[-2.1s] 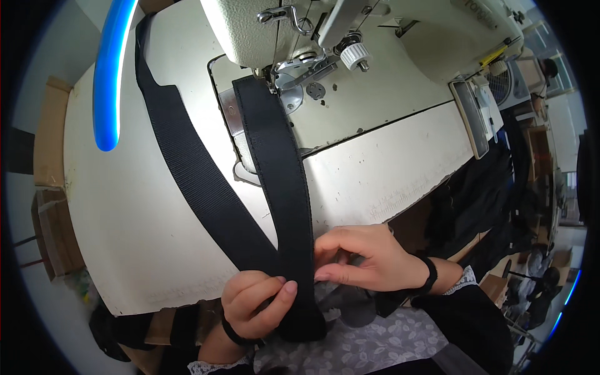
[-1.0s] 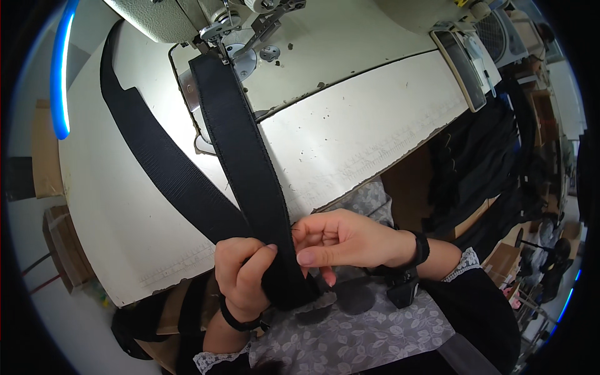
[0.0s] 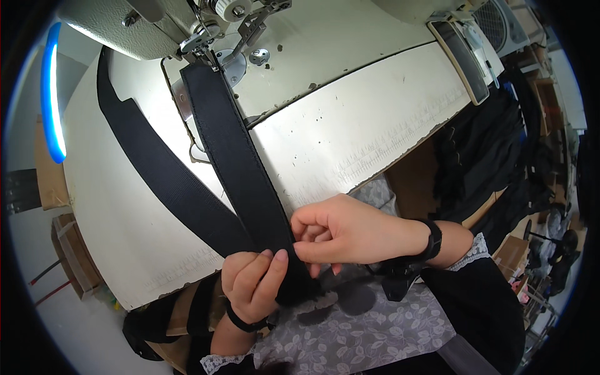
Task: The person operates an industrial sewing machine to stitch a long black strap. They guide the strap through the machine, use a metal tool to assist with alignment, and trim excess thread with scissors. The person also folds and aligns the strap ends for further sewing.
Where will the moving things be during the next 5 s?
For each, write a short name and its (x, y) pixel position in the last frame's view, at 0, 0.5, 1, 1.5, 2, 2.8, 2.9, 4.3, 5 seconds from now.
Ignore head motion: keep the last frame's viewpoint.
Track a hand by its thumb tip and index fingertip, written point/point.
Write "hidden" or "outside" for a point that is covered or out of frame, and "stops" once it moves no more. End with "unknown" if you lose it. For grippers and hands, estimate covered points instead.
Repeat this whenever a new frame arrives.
long black webbing strap: (267, 230) (272, 215) (276, 217) (222, 250) (204, 251) (199, 252) (199, 252) (192, 226) (168, 212)
left hand: (283, 260)/(284, 254) (297, 256)/(300, 263) (299, 260)/(302, 262) (169, 284)/(203, 223) (167, 264)/(200, 218) (162, 259)/(196, 210) (163, 259)/(196, 210) (140, 264)/(173, 219) (131, 234)/(128, 205)
right hand: (294, 247)/(300, 248) (277, 131)/(259, 115) (301, 188)/(276, 175) (271, 197)/(255, 169) (220, 215)/(210, 212) (218, 204)/(208, 204) (220, 206)/(212, 207) (235, 161)/(225, 171) (210, 148)/(204, 161)

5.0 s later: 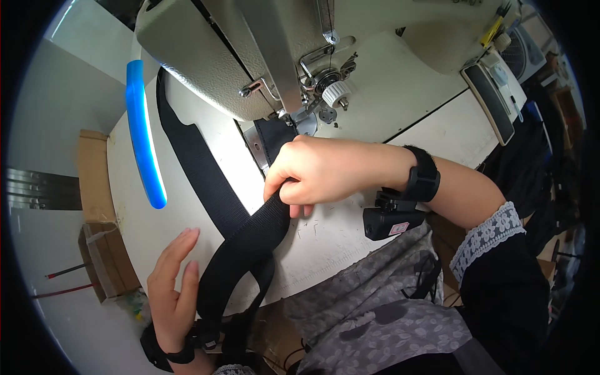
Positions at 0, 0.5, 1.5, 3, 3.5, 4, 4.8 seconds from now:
long black webbing strap: (242, 251) (265, 252) (254, 271) (262, 256) (261, 255) (261, 255) (253, 260)
left hand: (198, 268)/(198, 241) (270, 234)/(269, 228) (262, 252)/(266, 242) (262, 232)/(264, 203) (260, 232)/(259, 195) (258, 228)/(259, 194) (250, 239)/(257, 194)
right hand: (285, 198)/(275, 207) (280, 210)/(276, 207) (272, 226)/(268, 224) (261, 192)/(268, 182) (256, 200)/(261, 189) (263, 203)/(259, 184) (288, 173)/(291, 162)

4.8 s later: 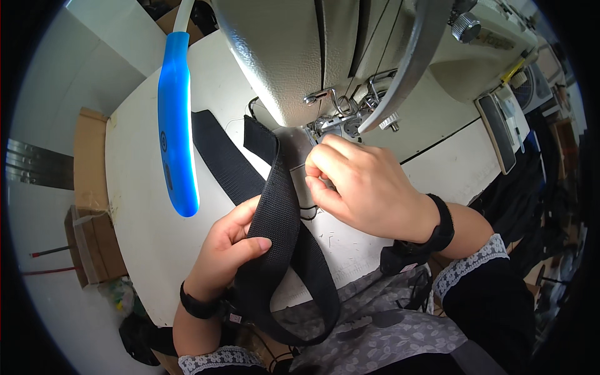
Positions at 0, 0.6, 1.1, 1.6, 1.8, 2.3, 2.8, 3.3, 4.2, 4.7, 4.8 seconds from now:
long black webbing strap: (267, 264) (278, 264) (288, 264) (296, 269) (293, 268) (291, 265) (291, 266) (289, 268) (281, 265) (285, 243) (285, 252)
left hand: (267, 243)/(274, 197) (269, 230)/(275, 204) (283, 239)/(282, 197) (286, 234)/(283, 203) (285, 232)/(281, 201) (285, 233)/(281, 199) (287, 235)/(283, 198) (286, 235)/(284, 196) (284, 234)/(277, 188) (275, 262)/(285, 202) (273, 263)/(285, 204)
right hand: (313, 180)/(318, 170) (283, 219)/(283, 170) (287, 212)/(288, 199) (283, 216)/(285, 207) (286, 206)/(286, 199) (284, 201)/(286, 183) (282, 196)/(286, 182) (291, 185)/(298, 175) (283, 196)/(286, 183) (297, 205)/(288, 190) (295, 208)/(288, 193)

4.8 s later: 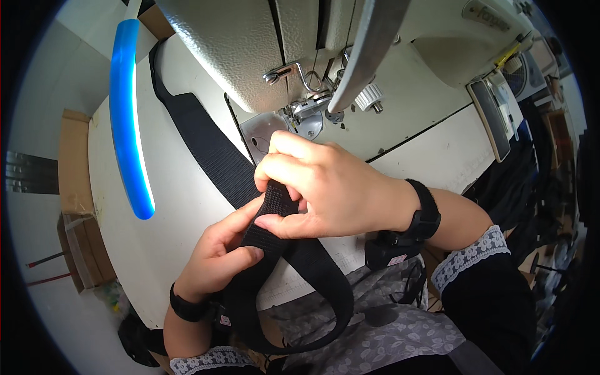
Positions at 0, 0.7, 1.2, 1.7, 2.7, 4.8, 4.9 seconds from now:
long black webbing strap: (267, 248) (259, 238) (257, 260) (254, 262) (249, 253) (261, 259) (259, 261)
yellow thread snips: (508, 55) (508, 55) (508, 55) (508, 55) (508, 55) (288, 200) (289, 206)
left hand: (256, 260)/(267, 197) (242, 262)/(259, 191) (260, 239)/(261, 190) (258, 235)/(265, 193) (249, 226)/(260, 180) (260, 245)/(283, 203) (260, 246)/(283, 206)
right hand: (276, 201)/(268, 185) (273, 164)/(264, 153) (262, 191)/(273, 177) (265, 205)/(261, 176) (268, 152)/(261, 152) (301, 208)/(308, 179) (298, 214)/(308, 184)

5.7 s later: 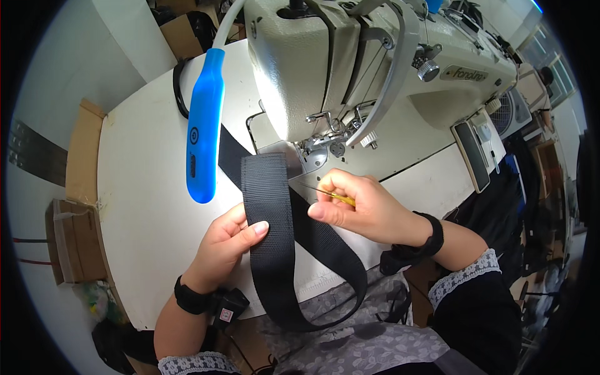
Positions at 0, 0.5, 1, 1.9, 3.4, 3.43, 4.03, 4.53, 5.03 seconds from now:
long black webbing strap: (273, 260) (274, 258) (275, 260) (269, 263) (252, 314) (265, 307) (261, 230) (276, 221) (281, 221)
yellow thread snips: (333, 195) (305, 190) (304, 196) (281, 185) (487, 98) stops
left hand: (262, 224)/(273, 205) (265, 223)/(271, 203) (266, 221)/(269, 203) (245, 195)/(266, 188) (349, 338)/(303, 360) (365, 337)/(327, 358) (291, 305)/(306, 289) (293, 263)/(258, 216) (293, 254)/(261, 216)
right hand: (310, 213)/(326, 205) (292, 211)/(291, 210) (286, 210)/(289, 203) (268, 206)/(275, 215) (370, 251)/(343, 261) (365, 266)/(339, 276) (300, 253)/(301, 226) (334, 259)/(338, 232) (336, 260)/(342, 244)

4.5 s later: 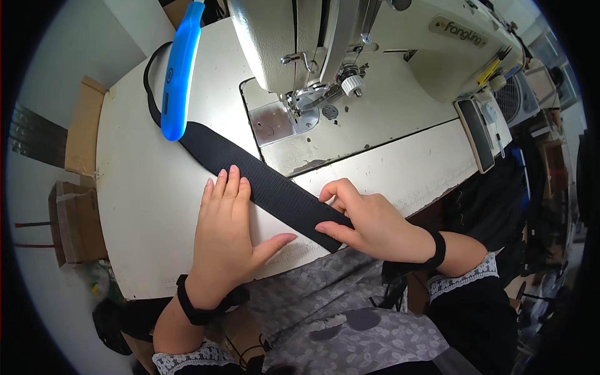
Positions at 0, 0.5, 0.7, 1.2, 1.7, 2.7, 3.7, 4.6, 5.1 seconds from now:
left hand: (278, 232)/(243, 180) (278, 222)/(245, 179) (274, 222)/(243, 179) (277, 224)/(245, 175) (268, 219)/(240, 178) (277, 225)/(244, 179) (284, 229)/(278, 216) (299, 239)/(299, 231) (292, 239)/(276, 223)
right hand: (321, 228)/(325, 199) (323, 229)/(329, 211) stops

